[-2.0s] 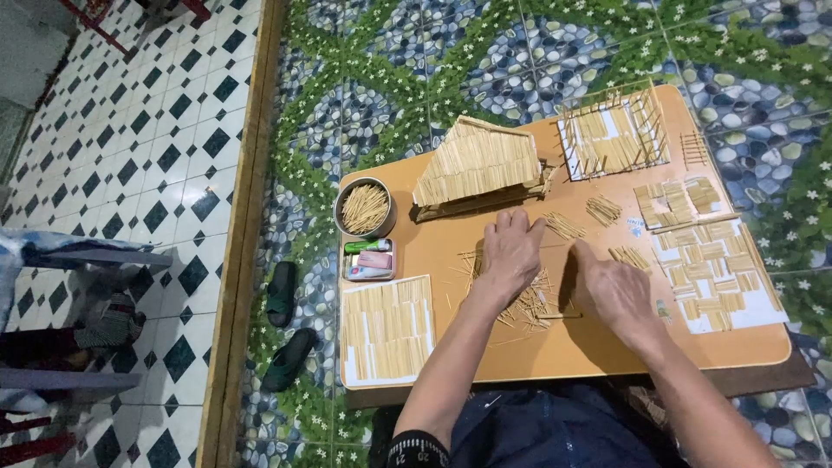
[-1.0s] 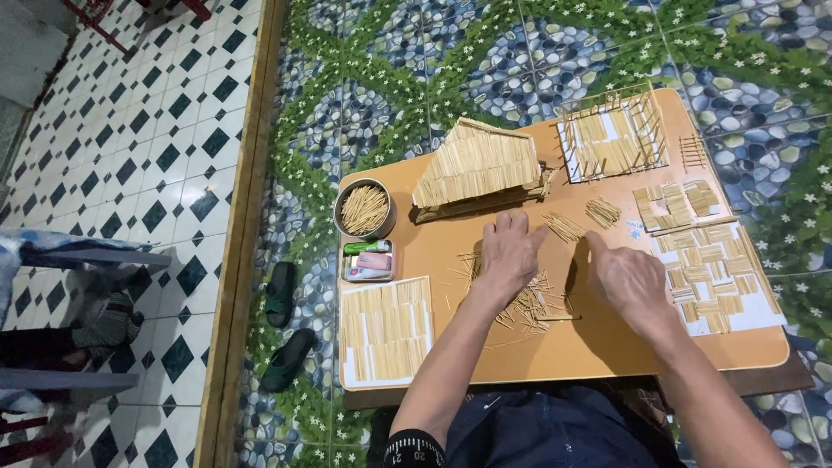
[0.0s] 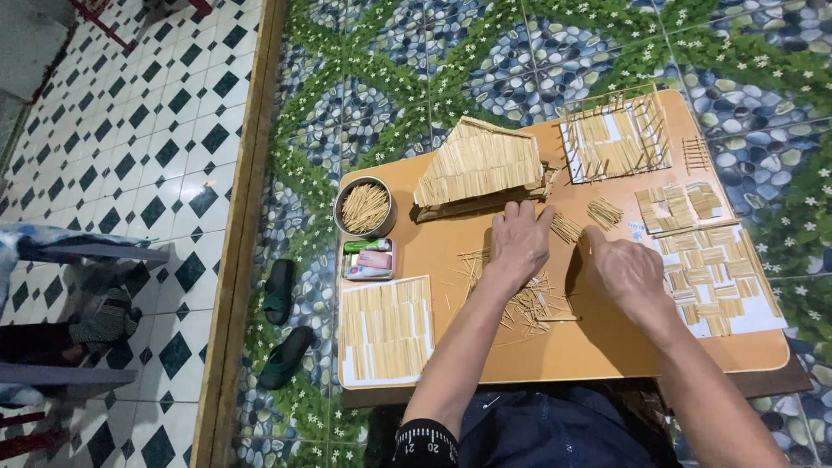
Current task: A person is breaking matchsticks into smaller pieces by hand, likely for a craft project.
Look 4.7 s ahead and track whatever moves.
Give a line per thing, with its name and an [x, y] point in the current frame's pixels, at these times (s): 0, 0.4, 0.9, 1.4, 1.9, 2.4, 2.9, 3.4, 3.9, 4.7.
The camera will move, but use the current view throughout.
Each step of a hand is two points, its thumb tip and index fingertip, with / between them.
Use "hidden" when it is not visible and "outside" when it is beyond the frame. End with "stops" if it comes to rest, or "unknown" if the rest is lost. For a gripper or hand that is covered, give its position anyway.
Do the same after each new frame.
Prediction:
thick wooden stick: [558, 319] [558, 319] [558, 319] [558, 319] [558, 319] [558, 319] [558, 319] [558, 319] [557, 317] [578, 294]
left hand: [537, 231]/[550, 213] [535, 231]/[548, 215] [530, 242]/[543, 230] [540, 248]/[551, 239] [544, 257]/[557, 245] [545, 253]/[560, 241] [543, 254]/[560, 241] [503, 251]/[519, 235] [466, 336]/[467, 319] [479, 343]/[481, 321]
right hand: [580, 225]/[601, 270] [603, 249]/[601, 231] [596, 232]/[606, 290] [592, 240]/[602, 293] [613, 266]/[602, 245] [587, 243]/[586, 278] [577, 217]/[599, 264] [608, 271]/[602, 247] [577, 319]/[572, 312] [594, 311]/[588, 295]

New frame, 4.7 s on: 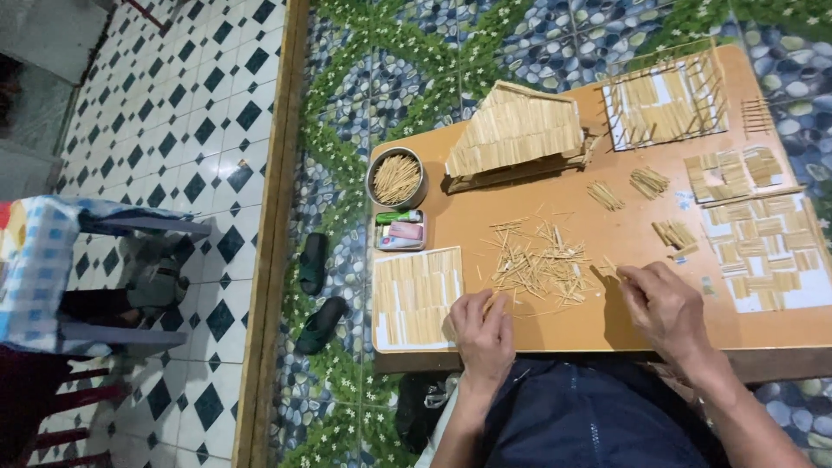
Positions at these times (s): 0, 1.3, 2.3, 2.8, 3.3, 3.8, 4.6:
left hand: [505, 317]/[508, 295] [529, 267]/[513, 237] [530, 264]/[523, 246] [548, 284]/[534, 266] [553, 300]/[542, 281] [548, 302]/[545, 291] [576, 315]/[552, 274]
right hand: [629, 286]/[623, 270] [552, 236]/[546, 242] [594, 239]/[582, 226] [599, 267]/[591, 265] [582, 262]/[575, 257] [555, 251]/[548, 256] [586, 251]/[575, 246]

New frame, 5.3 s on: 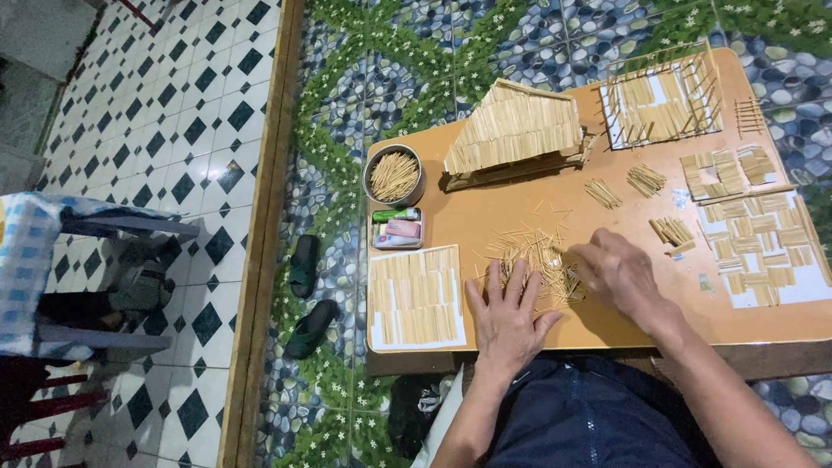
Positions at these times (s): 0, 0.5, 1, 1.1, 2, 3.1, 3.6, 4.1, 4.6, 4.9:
thick wooden stick: hidden hidden hidden hidden hidden [568, 260] [542, 268] [581, 259] stops
loose pile of matchsticks: [536, 260] [533, 263] [533, 263] [530, 258] [534, 257] [530, 271] [524, 272] [539, 273] [546, 273] [546, 273]
left hand: [564, 313]/[538, 276] [565, 319]/[546, 279] [566, 316]/[548, 283] [560, 312]/[542, 283] [542, 280]/[534, 271] [522, 308]/[509, 298] [521, 309]/[513, 295] [519, 290]/[526, 272] [516, 271]/[517, 266] [531, 304]/[523, 274]
right hand: [587, 261]/[575, 256] [584, 272]/[568, 265] [572, 255]/[563, 251] [551, 255]/[551, 257] [553, 294]/[541, 285] [582, 267]/[584, 262] [551, 274]/[552, 271] [593, 263]/[595, 261] stops

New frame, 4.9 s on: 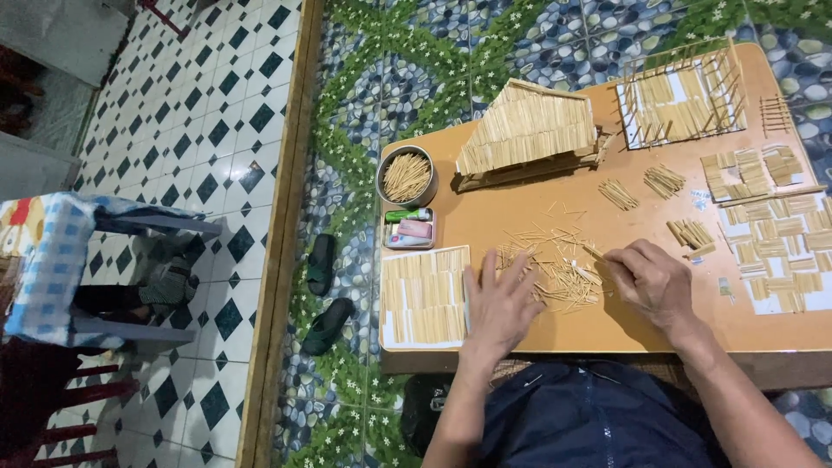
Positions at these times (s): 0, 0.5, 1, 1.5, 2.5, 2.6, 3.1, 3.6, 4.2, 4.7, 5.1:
single matchstick: hidden hidden hidden [563, 293] [564, 299] [563, 304] [566, 318] [570, 322] [574, 328] stops
left hand: [543, 303]/[534, 272] [540, 271]/[541, 266] [538, 275]/[535, 277] [558, 301]/[556, 290] [570, 313]/[564, 305] [569, 317]/[562, 311] [558, 320]/[561, 317] [562, 325]/[560, 303] [571, 341]/[574, 329] [572, 343]/[574, 338] [573, 345]/[573, 345]
right hand: [613, 261]/[610, 258] [611, 261]/[610, 260] [595, 267]/[603, 264] [570, 291]/[569, 290] [567, 298]/[563, 301] [566, 304]/[563, 305] [575, 331]/[569, 330] [581, 332]/[575, 342] [584, 330]/[580, 331] [585, 335]/[576, 335] [585, 338]/[581, 337]

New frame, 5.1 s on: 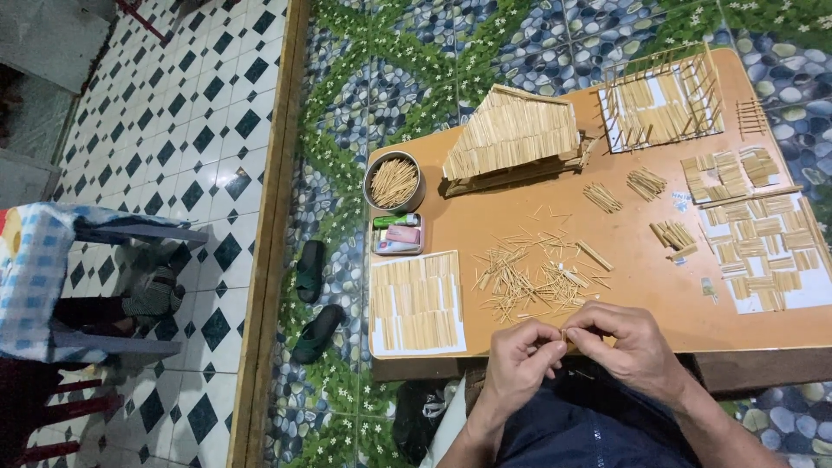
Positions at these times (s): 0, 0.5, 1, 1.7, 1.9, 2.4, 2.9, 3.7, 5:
thick wooden stick: [594, 255] [594, 255] [594, 255] [594, 255] [594, 255] [594, 255] [594, 255] [627, 266] [589, 277]
single matchstick: [563, 333] [564, 334] [563, 332] [566, 335] [567, 336] [582, 337] hidden hidden hidden
left hand: [562, 346]/[562, 346] [561, 345]/[563, 343] [560, 345]/[562, 340] [559, 340]/[560, 341] [563, 341]/[564, 336] [576, 339]/[581, 338] [551, 311]/[550, 298] [492, 308]/[486, 292] [502, 302]/[493, 294]
right hand: [573, 338]/[569, 338] [569, 334]/[569, 336] [572, 334]/[570, 339] [576, 340]/[574, 343] [576, 343]/[579, 340] [588, 339]/[594, 340] [682, 236]/[681, 233] [643, 280]/[644, 264] [608, 285]/[609, 281]

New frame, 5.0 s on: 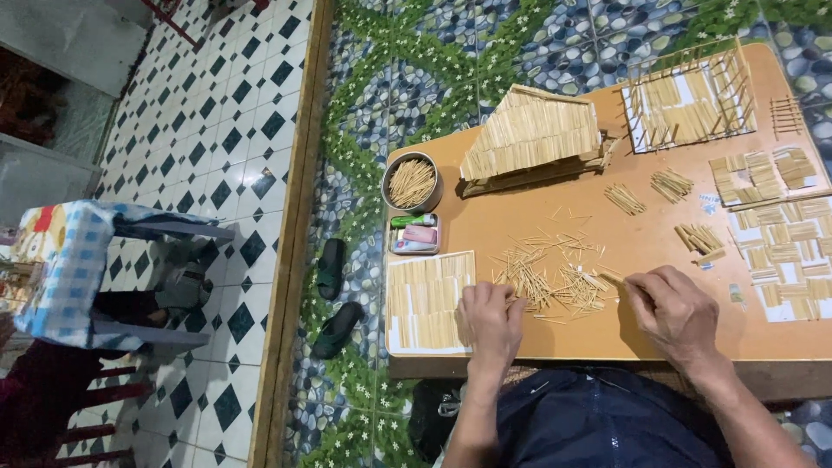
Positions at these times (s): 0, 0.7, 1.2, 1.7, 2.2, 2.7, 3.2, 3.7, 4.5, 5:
thick wooden stick: [615, 277] [615, 276] [624, 274] [672, 250] [725, 223] [670, 253] [660, 252] hidden hidden [704, 225]
left hand: [523, 300]/[514, 293] [525, 290]/[524, 289] [516, 299]/[515, 276] [565, 313]/[567, 283] [510, 287]/[509, 273] [514, 290]/[503, 273] [510, 282]/[508, 281] [565, 312]/[568, 296] [582, 307]/[577, 308] [509, 287]/[505, 270]
right hand: [634, 285]/[634, 281] [635, 285]/[636, 282] [650, 289]/[633, 266] [583, 316]/[580, 305] [700, 241]/[705, 246] [656, 269]/[659, 269] [650, 270]/[653, 269] [584, 312]/[579, 306] [588, 308]/[595, 314] [688, 246]/[691, 249]

